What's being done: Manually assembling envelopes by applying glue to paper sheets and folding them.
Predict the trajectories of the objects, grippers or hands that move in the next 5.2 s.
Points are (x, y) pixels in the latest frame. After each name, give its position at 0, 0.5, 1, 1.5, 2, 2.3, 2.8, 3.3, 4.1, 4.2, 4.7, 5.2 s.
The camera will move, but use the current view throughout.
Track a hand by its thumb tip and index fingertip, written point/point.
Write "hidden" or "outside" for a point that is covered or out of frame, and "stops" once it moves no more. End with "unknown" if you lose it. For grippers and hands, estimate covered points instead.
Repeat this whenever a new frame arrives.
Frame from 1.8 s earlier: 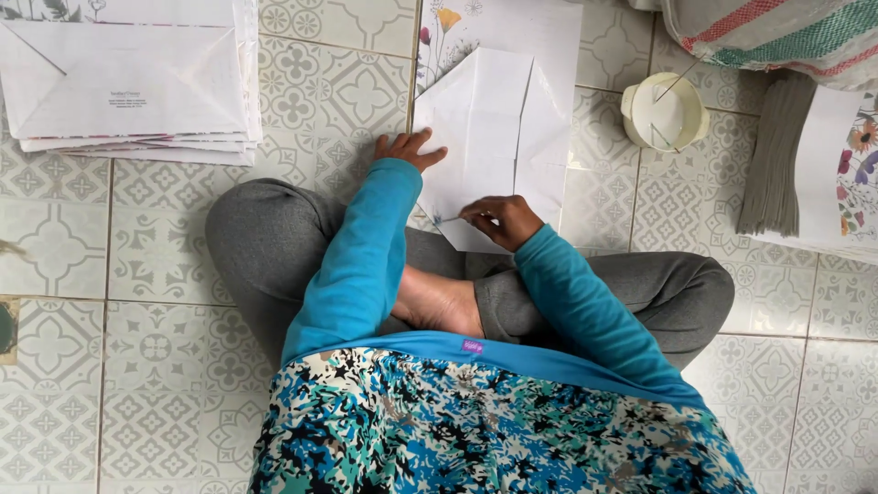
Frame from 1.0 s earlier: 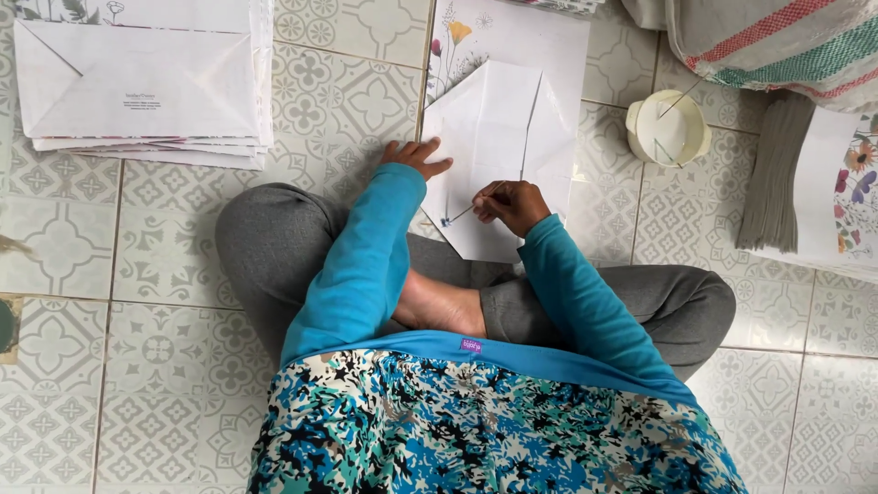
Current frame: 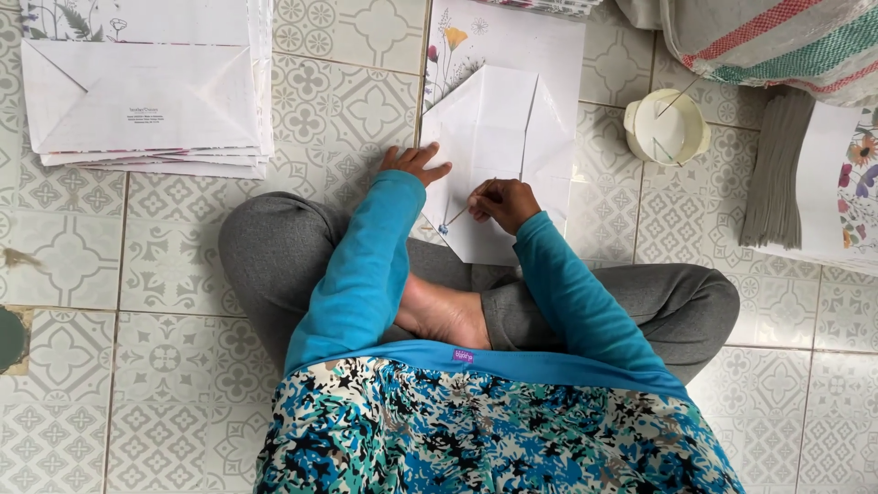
white floral paper bag: (501, 133) (500, 134) (499, 140) (510, 143) (511, 146) (511, 147) (503, 119) (509, 103) (495, 88) (498, 83) (491, 101) (549, 86)
thin glue brush with blue tip: (465, 210) (469, 214) (689, 156) (679, 171) stops
left hand: (398, 187)/(449, 165) (393, 191)/(447, 165) (422, 191)/(439, 166) (426, 172)/(434, 115) (423, 168)/(455, 151) (415, 168)/(466, 164) (416, 168)/(463, 160) (458, 195)/(470, 157) (493, 162)/(493, 124) (475, 146)/(471, 105) (439, 139)/(398, 105) (450, 175)/(441, 125)
right hand: (472, 198)/(473, 203) (476, 205)/(477, 210) (715, 166)/(715, 160) (614, 182)/(651, 132) (571, 191)/(550, 172) (545, 202)/(525, 192) (532, 263)/(515, 221) (467, 194)/(471, 156) (502, 165)/(514, 128) (504, 159)/(525, 122) (530, 175)/(582, 154) (622, 188)/(635, 159)

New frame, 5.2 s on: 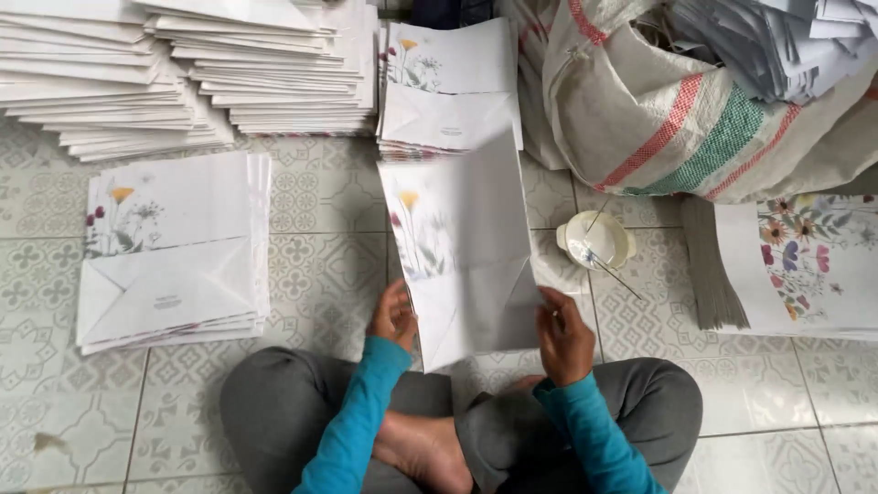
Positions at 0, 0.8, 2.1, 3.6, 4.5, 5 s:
white floral paper bag: (460, 251) (467, 23) (468, 105) stops
white floral paper bag: (167, 247) (167, 247) (247, 221) (468, 273) (448, 266) (459, 265)
thin glue brush with blue tip: (615, 276) (615, 276) (615, 276) (615, 276) (615, 276) (640, 258)
left hand: (413, 320)/(399, 282) (422, 100)/(397, 64) (174, 305)/(159, 305) (455, 336)/(444, 345) (441, 348)/(453, 275) (462, 343)/(463, 281)
right hand: (543, 312)/(543, 289) (498, 100)/(530, 72) (303, 262)/(322, 235) (532, 323)/(530, 284) (510, 295)/(522, 248) (646, 255)/(644, 250)

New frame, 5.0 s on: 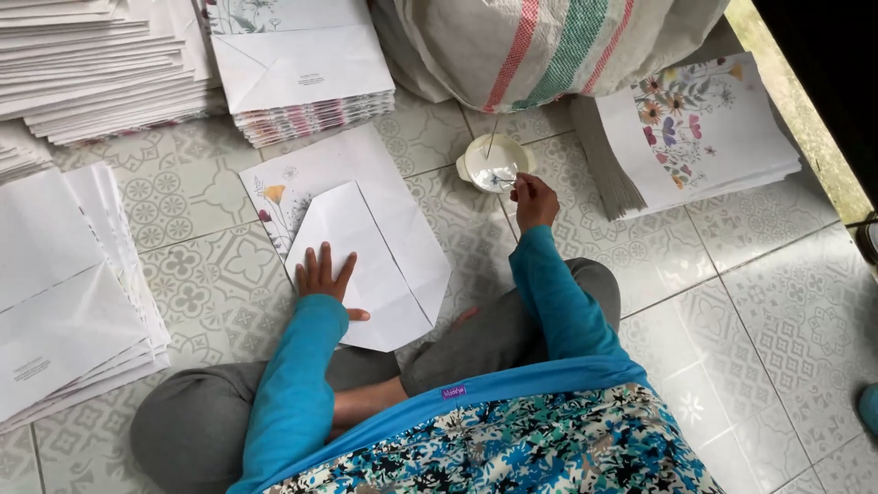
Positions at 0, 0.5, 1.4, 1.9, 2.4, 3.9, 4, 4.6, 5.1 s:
thin glue brush with blue tip: (517, 184) (500, 199) (447, 197) (293, 235) (278, 265) (368, 197) (382, 203) (361, 182) (408, 204)
left hand: (367, 319)/(350, 255) (376, 299)/(354, 256) (381, 283)/(351, 247) stops
right hand: (521, 180)/(518, 175) (498, 203)/(497, 195) (474, 195)/(468, 191) (320, 233)/(314, 228) (303, 260)/(292, 261) (389, 195)/(382, 192) (400, 201)/(396, 197) (375, 180)/(370, 178) (436, 197)/(435, 196)

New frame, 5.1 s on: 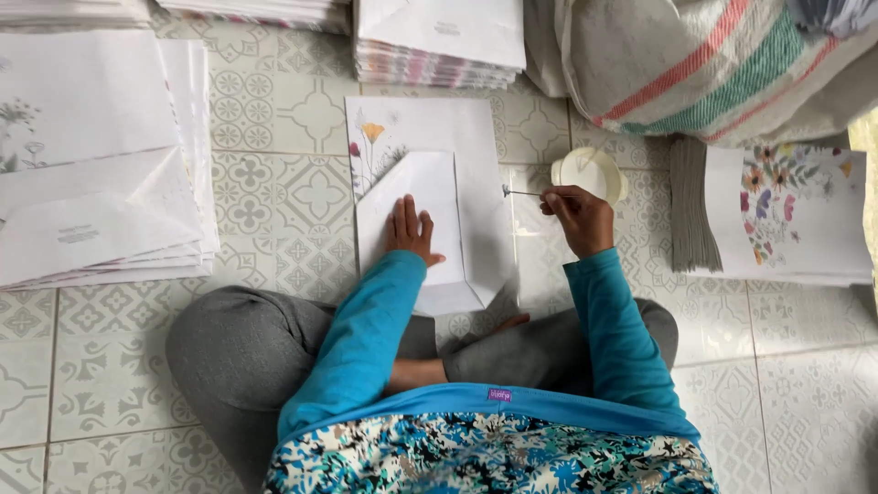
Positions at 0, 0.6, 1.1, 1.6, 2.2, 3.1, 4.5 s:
thin glue brush with blue tip: (532, 195) (514, 269) (496, 313) (512, 291) (509, 283) (522, 277) (403, 285)
left hand: (444, 257)/(423, 214) (429, 293)/(424, 225) (427, 292)/(424, 225) (427, 294)/(423, 226) (427, 296)/(424, 227) (427, 296)/(423, 227) (358, 276)/(383, 228)
right hand: (550, 196)/(546, 195) (519, 264)/(518, 263) (496, 320)/(482, 319) (510, 288)/(503, 285) (518, 281)/(510, 278) (521, 276)/(515, 270) (428, 280)/(419, 280)

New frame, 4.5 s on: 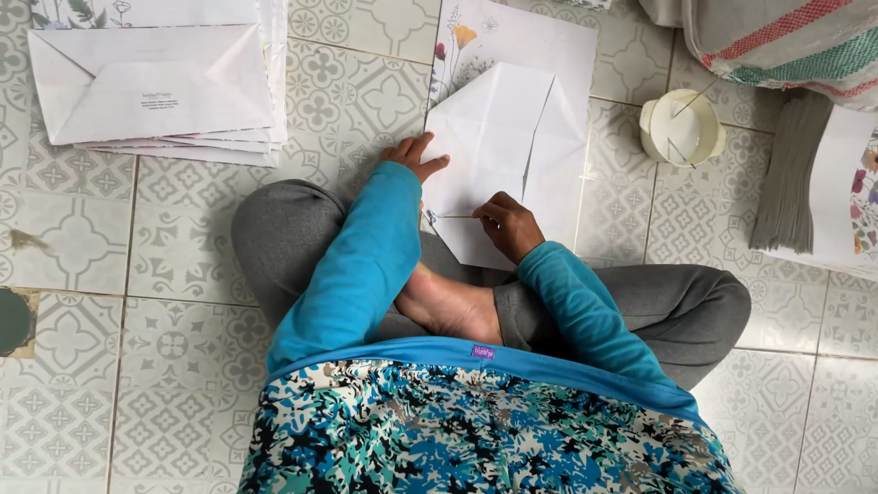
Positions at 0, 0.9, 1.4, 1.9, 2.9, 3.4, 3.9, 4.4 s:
thin glue brush with blue tip: (460, 217) (464, 219) (486, 244) (496, 250) (495, 246) (519, 253) (525, 250) (505, 250)
right hand: (486, 215)/(477, 214) (488, 219)/(477, 216) (510, 243)/(501, 242) (520, 247)/(510, 247) (517, 238)/(506, 244) (542, 242)/(534, 248) (546, 240)/(542, 249) (521, 237)/(518, 249)

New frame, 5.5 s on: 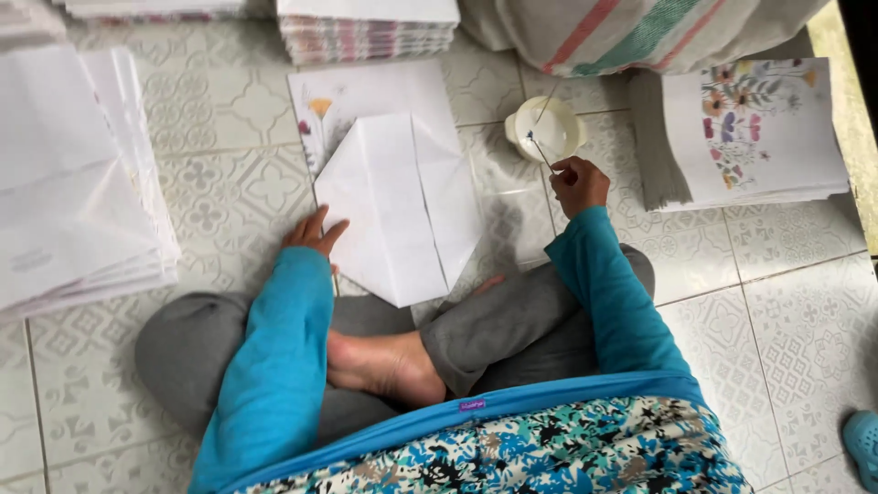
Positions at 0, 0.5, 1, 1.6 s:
thin glue brush with blue tip: (545, 158) (551, 166) (556, 173) (556, 173)
left hand: (332, 264)/(343, 222) (339, 215)/(316, 159) (356, 222)/(357, 193) (355, 224)/(356, 205)
right hand: (557, 178)/(554, 169) (514, 167)/(514, 146) (479, 185)/(448, 176) (408, 270)/(397, 240)

